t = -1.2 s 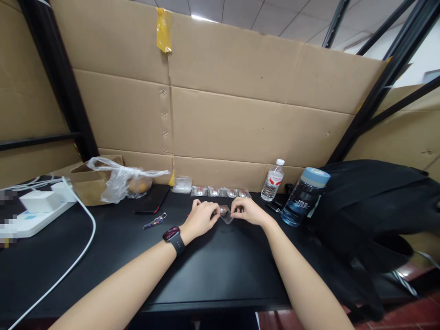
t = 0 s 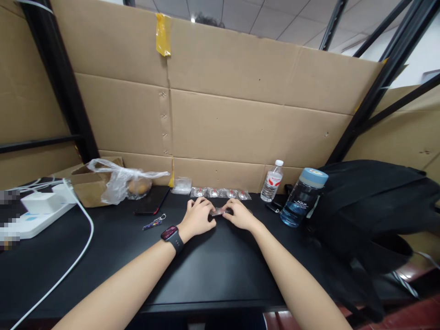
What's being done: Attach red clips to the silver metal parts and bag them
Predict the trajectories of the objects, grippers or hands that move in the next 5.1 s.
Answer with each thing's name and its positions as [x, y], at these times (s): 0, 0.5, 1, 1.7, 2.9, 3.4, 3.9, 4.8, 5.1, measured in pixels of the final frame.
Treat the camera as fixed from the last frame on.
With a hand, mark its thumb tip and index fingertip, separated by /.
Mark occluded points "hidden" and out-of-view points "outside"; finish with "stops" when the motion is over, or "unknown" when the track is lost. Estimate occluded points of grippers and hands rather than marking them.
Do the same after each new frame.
small clear bag with metal part: [219, 212] [219, 209] [225, 197] [243, 195] stops
round silver metal part: hidden hidden hidden [247, 215] [221, 206] [219, 202] [219, 210] [222, 218] [222, 218]
small red clip: hidden hidden [205, 222] [206, 221] [217, 203] [217, 201] [221, 206] [223, 213] [223, 213]
left hand: [214, 217]/[215, 215] [212, 205]/[212, 210] [206, 210]/[208, 214] [205, 216]/[203, 221] [216, 204]/[217, 206] [215, 204]/[217, 205] [220, 211]/[222, 206] [208, 217]/[206, 220] [211, 208]/[210, 208]
right hand: [225, 214]/[223, 212] [221, 207]/[222, 207] [230, 199]/[234, 193] [241, 212]/[240, 203] [218, 214]/[221, 198] [222, 206]/[222, 206] [222, 208]/[222, 213] [246, 218]/[242, 209] [246, 215]/[242, 208]

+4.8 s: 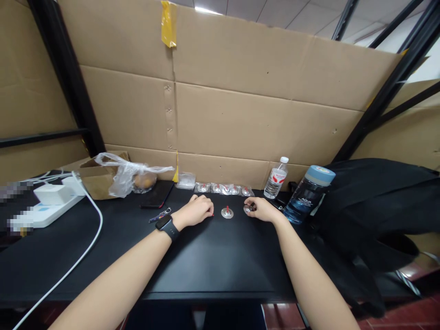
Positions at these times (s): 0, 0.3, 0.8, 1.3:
round silver metal part: [250, 208] [249, 207] [223, 201] [224, 198]
small red clip: hidden [214, 203] [220, 198] [222, 197]
left hand: [212, 212]/[210, 215] [215, 203]/[214, 203] [220, 199]/[220, 202] [220, 199]/[221, 201]
right hand: [249, 214]/[245, 205] [249, 211]/[245, 204] [221, 207]/[222, 198] [225, 202]/[224, 203]

